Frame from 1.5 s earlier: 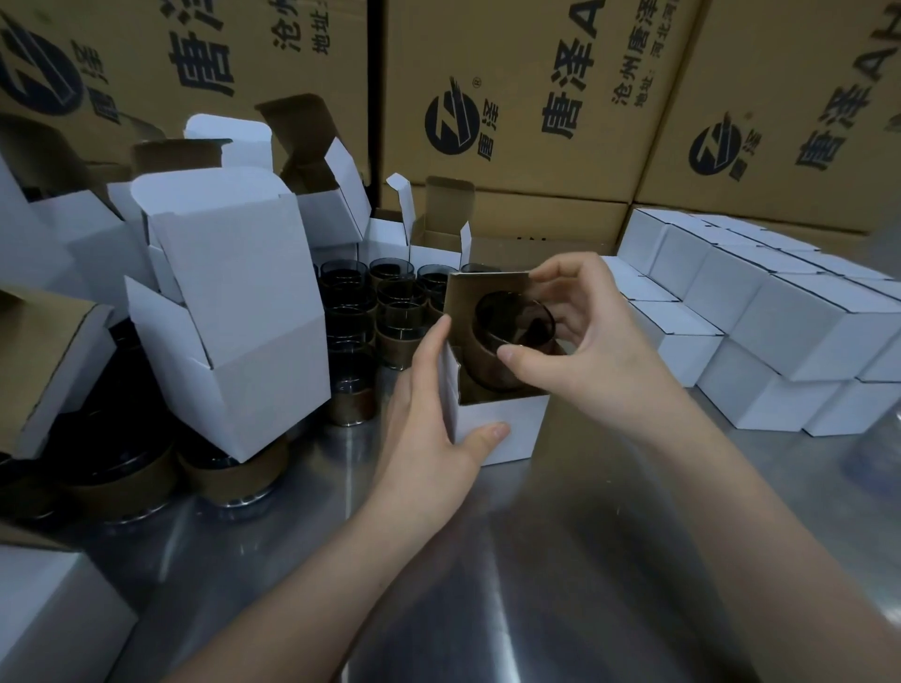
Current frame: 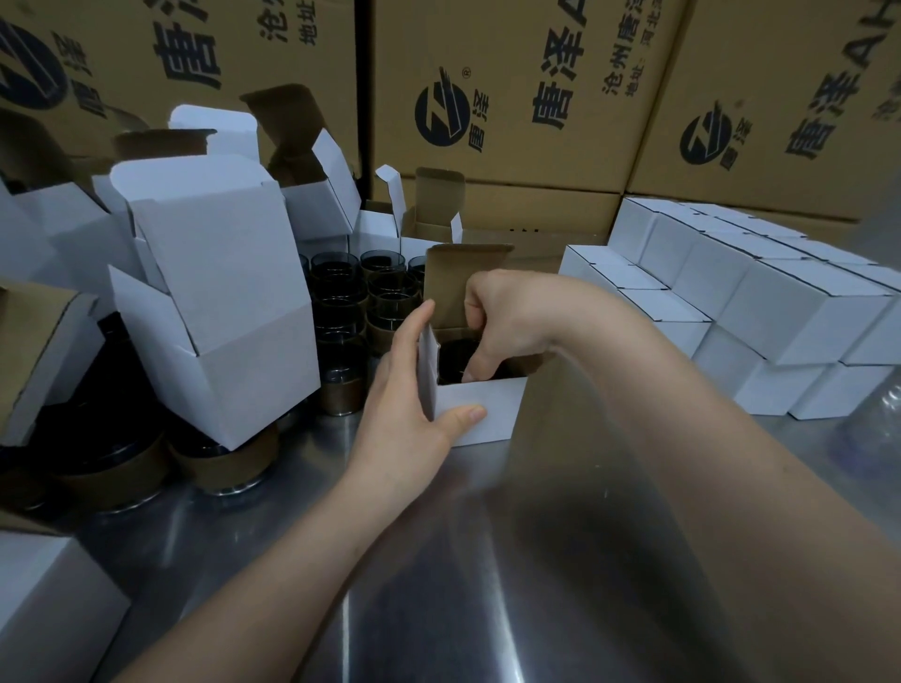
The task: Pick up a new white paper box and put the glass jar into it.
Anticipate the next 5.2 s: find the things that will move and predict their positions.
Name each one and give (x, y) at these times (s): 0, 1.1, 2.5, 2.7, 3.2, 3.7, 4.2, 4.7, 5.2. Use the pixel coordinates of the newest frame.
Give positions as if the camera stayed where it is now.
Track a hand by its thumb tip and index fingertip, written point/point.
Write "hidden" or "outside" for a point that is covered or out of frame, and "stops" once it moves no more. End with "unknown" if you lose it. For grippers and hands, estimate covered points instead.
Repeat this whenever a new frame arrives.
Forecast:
left hand: (481, 401)/(435, 289) (431, 340)/(456, 320) (450, 347)/(446, 331) (446, 347)/(448, 334) (422, 353)/(453, 349) (483, 399)/(462, 343) (483, 387)/(468, 339) (480, 369)/(474, 336) (478, 372)/(473, 339)
right hand: (460, 380)/(471, 327) (502, 327)/(493, 315) (493, 335)/(473, 322) (495, 330)/(472, 323) (489, 339)/(468, 332) (484, 393)/(471, 334) (488, 381)/(470, 334) (488, 366)/(473, 327) (500, 335)/(473, 328)

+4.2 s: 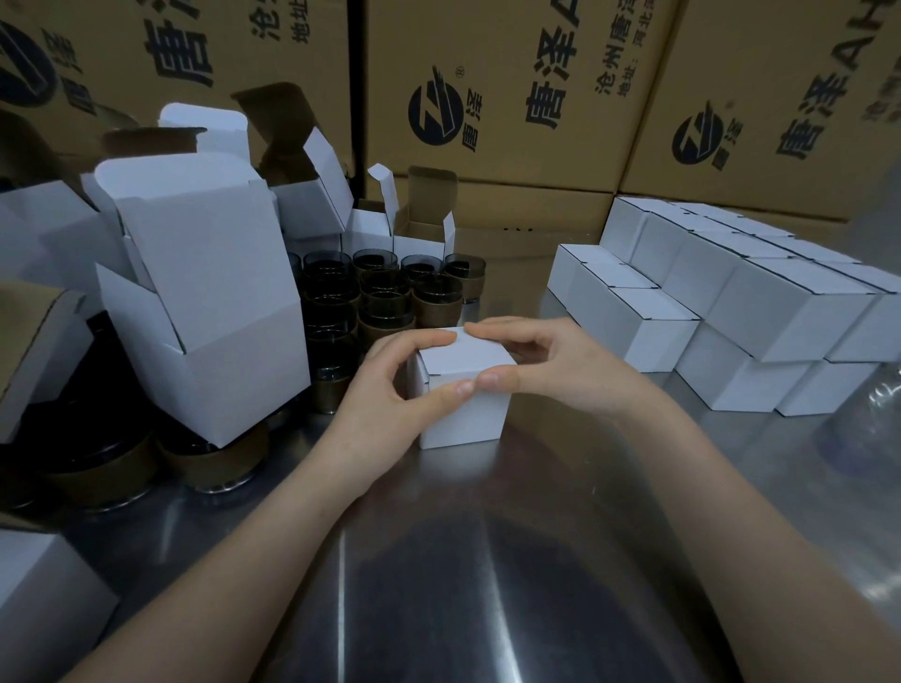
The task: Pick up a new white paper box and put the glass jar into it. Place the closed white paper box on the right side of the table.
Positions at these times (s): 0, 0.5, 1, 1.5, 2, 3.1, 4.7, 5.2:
white paper box: (462, 390) (464, 392) (464, 393) (464, 393) (463, 393) (512, 391) (684, 368) (684, 368)
left hand: (472, 384)/(458, 336) (469, 366)/(464, 333) (467, 369)/(463, 336) (452, 362)/(459, 336) (452, 373)/(459, 338) (497, 412)/(471, 339) (534, 475)/(527, 464) unknown
right hand: (478, 378)/(460, 331) (478, 363)/(464, 325) (489, 332)/(463, 326) (478, 354)/(466, 329) (474, 364)/(462, 334) (496, 368)/(503, 332) (227, 344)/(325, 190) (159, 372)/(275, 194)

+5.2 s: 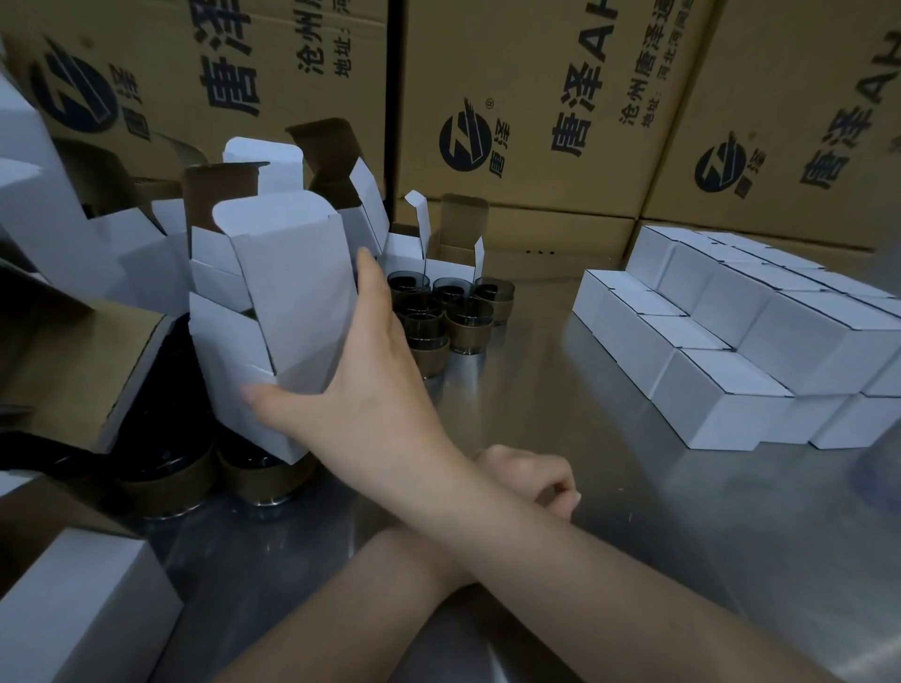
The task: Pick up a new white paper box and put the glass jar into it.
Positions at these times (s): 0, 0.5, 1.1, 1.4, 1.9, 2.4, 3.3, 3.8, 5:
white paper box: (270, 352) (456, 293) (544, 331) (514, 380) (504, 416) (479, 399) (487, 391) (489, 392) (497, 400)
glass jar with brown sleeve: (494, 300) (494, 300) (494, 300) (494, 300) (494, 300) (494, 300) (512, 311) (520, 316) (605, 285)
right hand: (235, 391)/(344, 229) (482, 305)/(513, 241) (590, 318)/(553, 302) (561, 350)/(515, 329) (533, 366)/(498, 338) (523, 356)/(511, 343) (498, 303)/(501, 298) (510, 317)/(530, 319) (624, 286)/(601, 256)

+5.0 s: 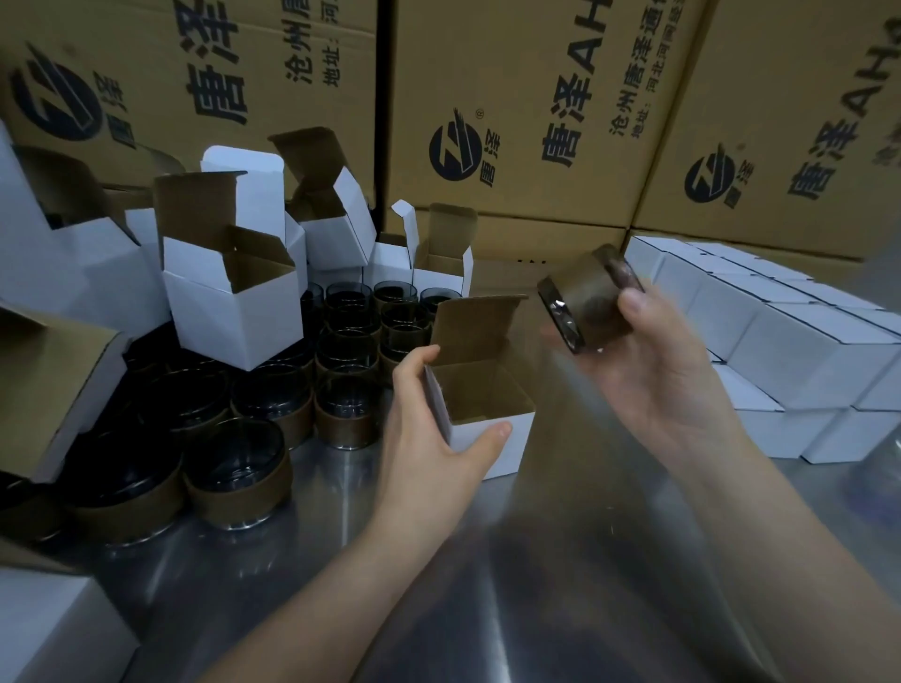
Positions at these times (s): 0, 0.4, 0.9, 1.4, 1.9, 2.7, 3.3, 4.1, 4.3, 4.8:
white paper box: (481, 415) (490, 433) stops
glass jar with brown sleeve: (588, 299) (490, 350) (501, 378) (488, 393) (476, 402) (491, 406) hidden hidden hidden hidden
left hand: (506, 425)/(448, 346) (516, 430)/(452, 347) (515, 435)/(453, 352) (510, 436)/(455, 349) (509, 436)/(456, 347) (516, 427)/(490, 349) (477, 405)/(456, 366) (508, 447)/(486, 375) (529, 462)/(487, 376) (519, 441)/(484, 383)
right hand: (608, 300)/(584, 268) (501, 383)/(511, 291) (488, 405)/(502, 332) (476, 414)/(505, 358) (475, 424)/(489, 360) (556, 347)/(546, 325) (500, 384)/(510, 339) (537, 375)/(501, 370) (534, 418)/(503, 366) (520, 430)/(502, 365)

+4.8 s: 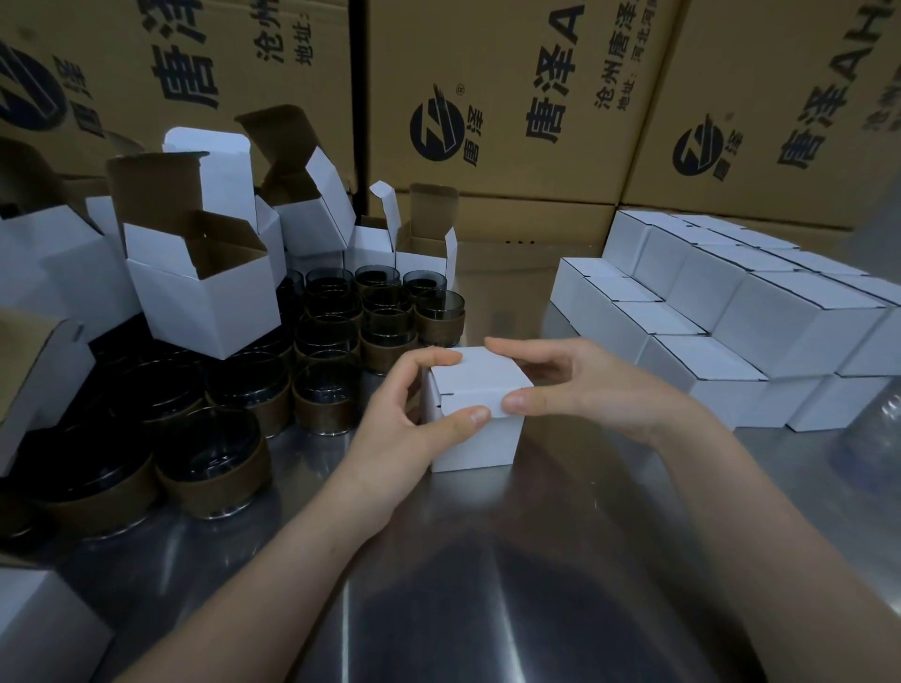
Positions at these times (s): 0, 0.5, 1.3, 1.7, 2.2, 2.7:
left hand: (498, 419)/(463, 363) (474, 393)/(463, 356) (472, 397)/(464, 360) (467, 384)/(465, 361) (467, 395)/(465, 362) (466, 396)/(477, 359)
right hand: (499, 408)/(482, 344) (497, 393)/(483, 345) (496, 384)/(481, 348) (500, 375)/(482, 352) (493, 389)/(482, 353) (489, 391)/(480, 353)

